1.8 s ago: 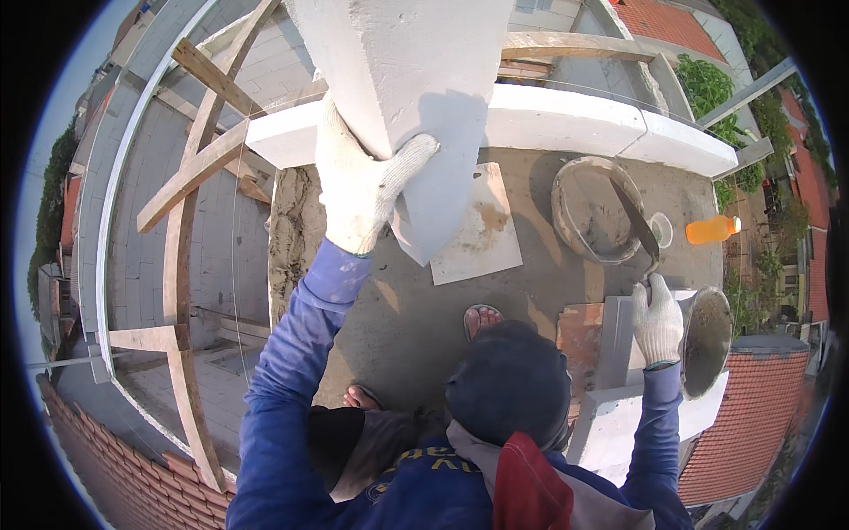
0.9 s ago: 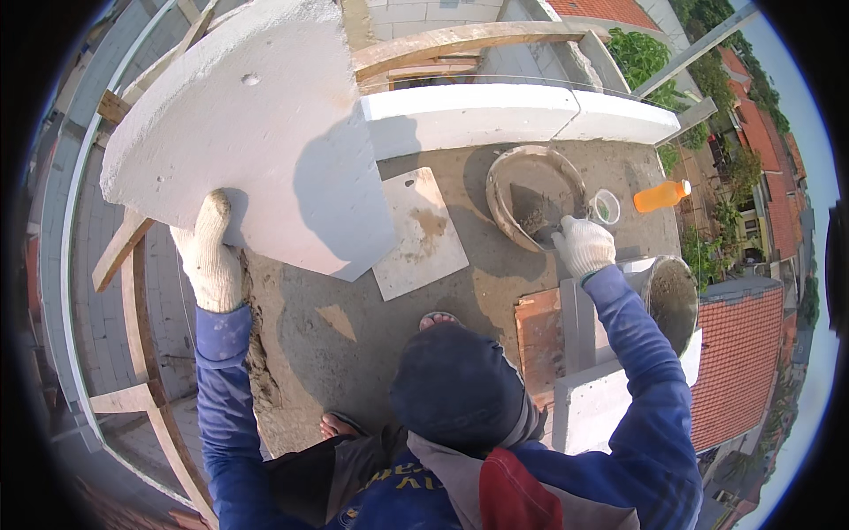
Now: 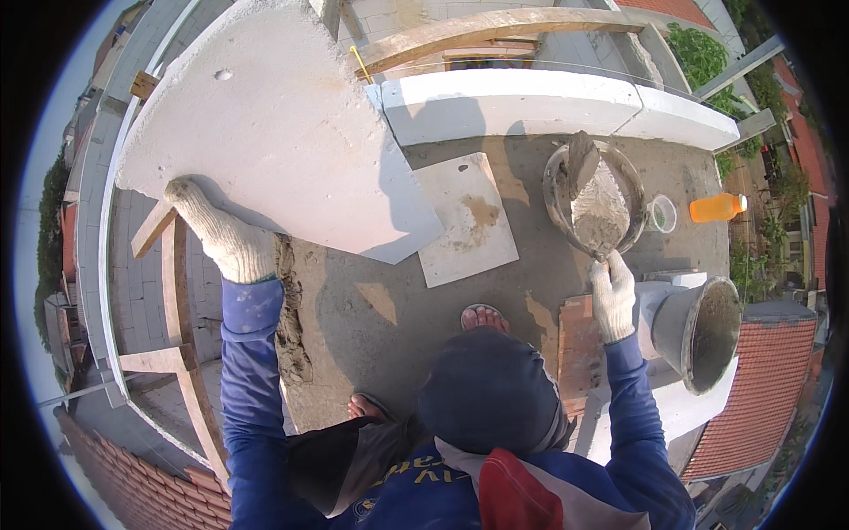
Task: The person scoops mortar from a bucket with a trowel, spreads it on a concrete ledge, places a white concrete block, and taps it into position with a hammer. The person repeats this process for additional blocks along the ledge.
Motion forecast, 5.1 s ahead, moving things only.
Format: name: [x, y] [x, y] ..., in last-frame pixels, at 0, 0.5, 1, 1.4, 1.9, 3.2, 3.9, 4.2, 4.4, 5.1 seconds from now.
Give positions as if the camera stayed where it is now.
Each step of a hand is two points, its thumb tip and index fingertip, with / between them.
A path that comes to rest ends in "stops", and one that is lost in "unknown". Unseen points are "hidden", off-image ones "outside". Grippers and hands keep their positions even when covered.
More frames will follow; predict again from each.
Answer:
large white concrete block: [272, 139] [243, 190] [238, 206] [236, 209] [231, 208] [235, 208] [236, 205] [230, 207] [226, 202] [233, 228]
steel trowel with wooden handle: [597, 212] [453, 237] [461, 244] [430, 247] [401, 254] [464, 237] [453, 252] [414, 250] [384, 254] [460, 247]
left hand: [178, 195]/[181, 184] [136, 255]/[138, 220] [136, 268]/[149, 227] [138, 268]/[148, 230] [138, 268]/[146, 229] [137, 262]/[142, 223] [136, 260]/[145, 220] [136, 263]/[143, 225] [134, 260]/[142, 221] [170, 249]/[147, 237]
right hand: [588, 260]/[585, 260] [475, 274]/[479, 269] [488, 275]/[494, 270] [475, 271]/[484, 267] [443, 283]/[448, 266] [482, 272]/[484, 275] [481, 286]/[484, 287] [457, 287]/[462, 286] [448, 299]/[448, 291] [487, 290]/[492, 284]

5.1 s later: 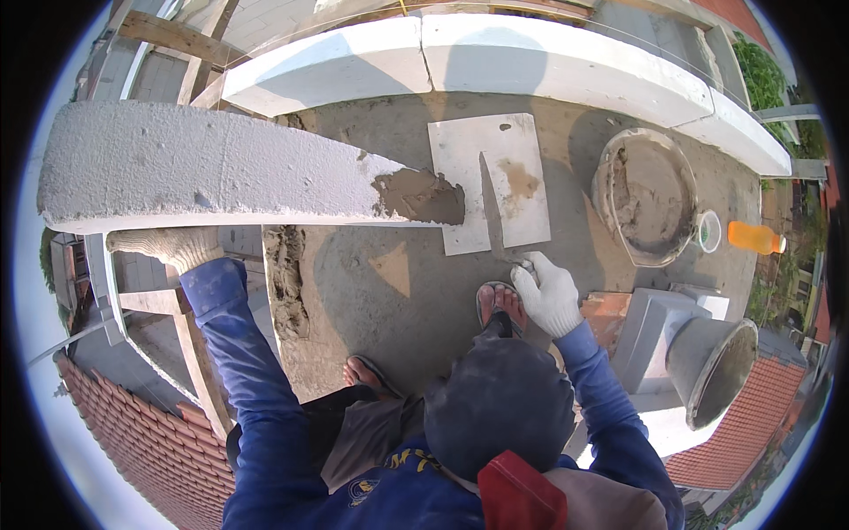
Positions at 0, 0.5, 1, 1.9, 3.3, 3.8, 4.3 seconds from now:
large white concrete block: [232, 170] [231, 226] [225, 174] [248, 157] [248, 129] [223, 144] [226, 141]
steel trowel with wooden handle: [494, 219] [504, 219] [478, 194] [690, 189] [561, 137] [308, 89] [332, 104]
left hand: [156, 198]/[134, 183] [155, 222]/[158, 175] [136, 243]/[142, 192] [128, 226]/[138, 189] [129, 219]/[153, 164] [134, 229]/[158, 173] [134, 233]/[154, 182]
right hand: [515, 274]/[521, 267] [527, 262]/[539, 262] [494, 257]/[512, 257] [692, 251]/[699, 261] [602, 243]/[571, 252] [379, 219]/[379, 193] [377, 229]/[383, 201]

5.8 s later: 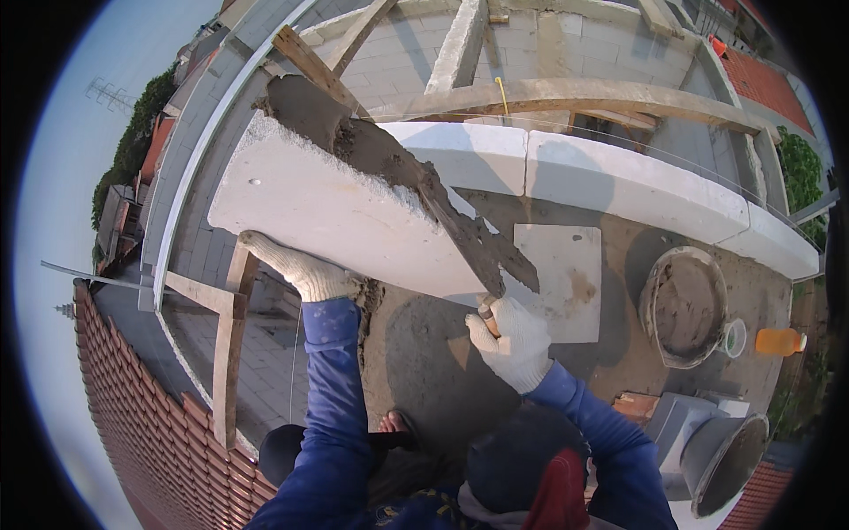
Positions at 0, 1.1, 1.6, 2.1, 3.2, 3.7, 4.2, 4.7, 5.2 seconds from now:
large white concrete block: [352, 205] [343, 210] [346, 212] [347, 209] [361, 174] [403, 171] [403, 167] [463, 153] [482, 149]
steel trowel with wooden handle: [467, 245] [485, 278] [517, 284] [468, 242] [421, 134] [717, 315] [679, 319] [700, 314] [589, 205]
left hand: [238, 243]/[260, 204] [235, 249]/[247, 215] [232, 252]/[247, 211] [232, 252]/[247, 209] [263, 230]/[274, 216] [317, 212]/[286, 192] [304, 211]/[287, 188] [389, 207]/[361, 183] [487, 228]/[418, 164]
right hand: [475, 319]/[487, 317] [491, 343]/[506, 341] [515, 335]/[528, 334] [473, 335]/[486, 317] [436, 286]/[450, 245] [730, 348]/[738, 341] [700, 348]/[708, 339] [686, 371]/[696, 365] [739, 390]/[714, 366]

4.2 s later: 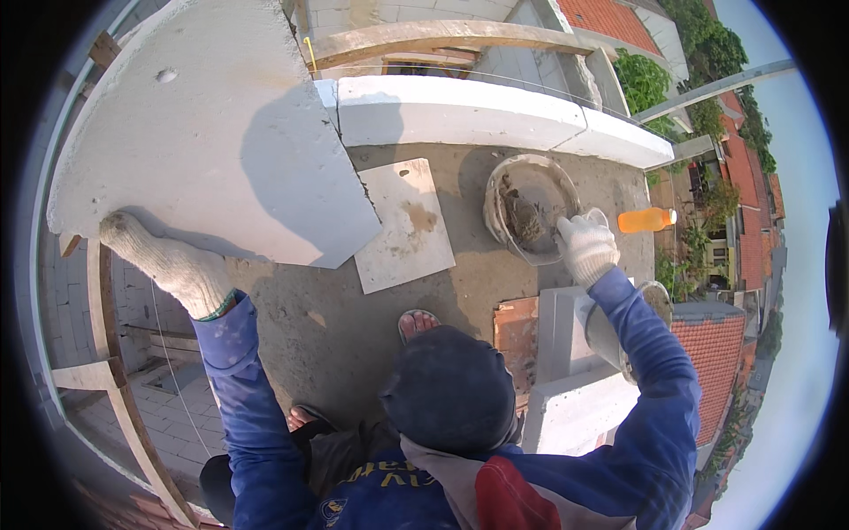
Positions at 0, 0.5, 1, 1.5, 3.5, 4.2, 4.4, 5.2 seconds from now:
large white concrete block: [212, 146] [271, 113] [285, 95] [291, 128] [348, 102] [370, 97] [365, 88] [358, 84]
steel trowel with wooden handle: [533, 221] [554, 211] [367, 120] [287, 9] [622, 268] [563, 151] [547, 44] [640, 170]
left hand: [125, 228]/[108, 212] [205, 194]/[175, 179] [303, 177]/[223, 134] [355, 194]/[225, 146] [363, 184]/[247, 131] [390, 174]/[266, 113] [382, 181]/[266, 117] [407, 181]/[268, 111]
right hand: [564, 242]/[570, 232] [557, 265]/[566, 257] [641, 247]/[595, 239] [825, 201]/[755, 215] [773, 418]/[736, 349] [771, 351]/[715, 295] [746, 166]/[692, 172] [736, 244]/[700, 256]

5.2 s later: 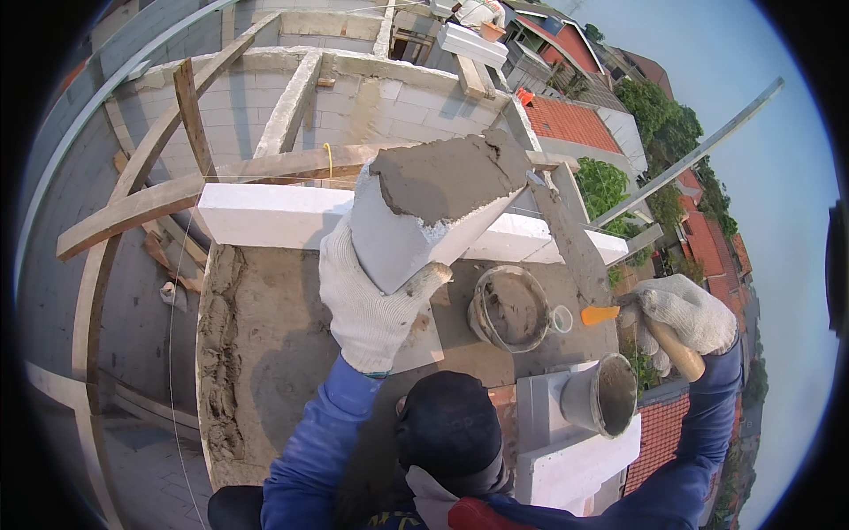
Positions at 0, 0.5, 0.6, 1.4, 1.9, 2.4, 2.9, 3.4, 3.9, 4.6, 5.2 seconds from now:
large white concrete block: [427, 212] [435, 211] [426, 203] [440, 200] [462, 233] [412, 274] [236, 375] [205, 360] [197, 342] [200, 338] [215, 341]
steel trowel with wooden handle: [581, 262] [545, 266] [564, 277] [517, 337] [534, 383] [534, 383] hidden hidden hidden hidden hidden
left hand: [449, 276]/[364, 215] [451, 273]/[365, 214] [443, 262]/[358, 206] [433, 262]/[371, 192] [459, 266]/[413, 230] [385, 335]/[355, 294] [254, 433]/[209, 407] [233, 412]/[196, 394] [226, 395]/[191, 377] [223, 381]/[191, 366] [221, 378]/[189, 363]
right hand: [645, 289]/[629, 306] [636, 293]/[621, 294] [639, 315]/[627, 326] [527, 358]/[529, 340] [458, 214]/[434, 195] [486, 237]/[448, 196] [276, 313]/[230, 297] [227, 294]/[194, 296] [211, 273]/[185, 282] [219, 269]/[188, 269] [246, 224]/[221, 215]

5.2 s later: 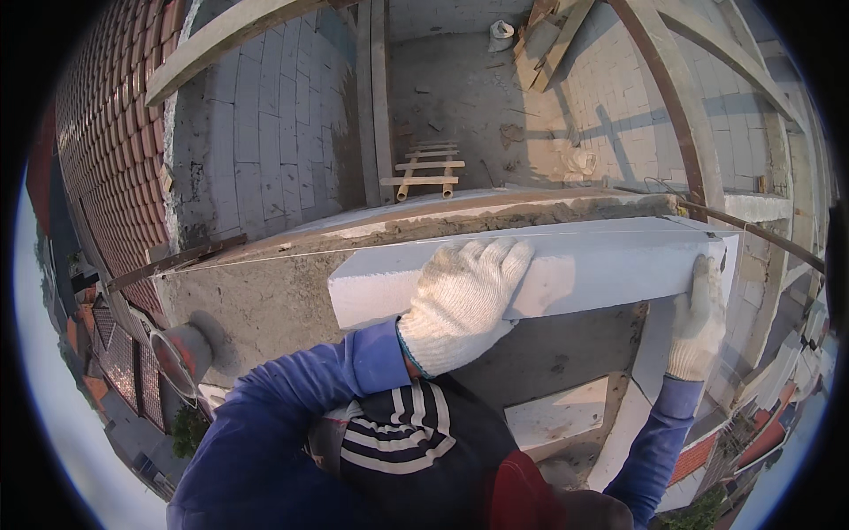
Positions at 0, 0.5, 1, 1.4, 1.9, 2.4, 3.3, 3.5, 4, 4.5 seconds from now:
large white concrete block: [550, 272] [516, 277] [550, 268] [549, 263] [518, 281] [507, 278] [514, 276] [525, 279] [534, 272] [559, 264]
left hand: [508, 315]/[520, 251] [347, 347]/[328, 314] [369, 291]/[357, 246] [370, 294]/[359, 251] [379, 293]/[374, 255] [380, 295]/[367, 247] [378, 290]/[366, 254] [374, 288]/[362, 255] [368, 288]/[354, 255] [367, 289]/[356, 257]
right hand: [688, 298]/[702, 259] [695, 296]/[704, 255] [671, 294]/[697, 261] [679, 298]/[705, 272] [694, 294]/[710, 274] [697, 297]/[713, 283] [700, 293]/[715, 274] [694, 293]/[710, 272] [685, 297]/[703, 276] [684, 292]/[702, 272]

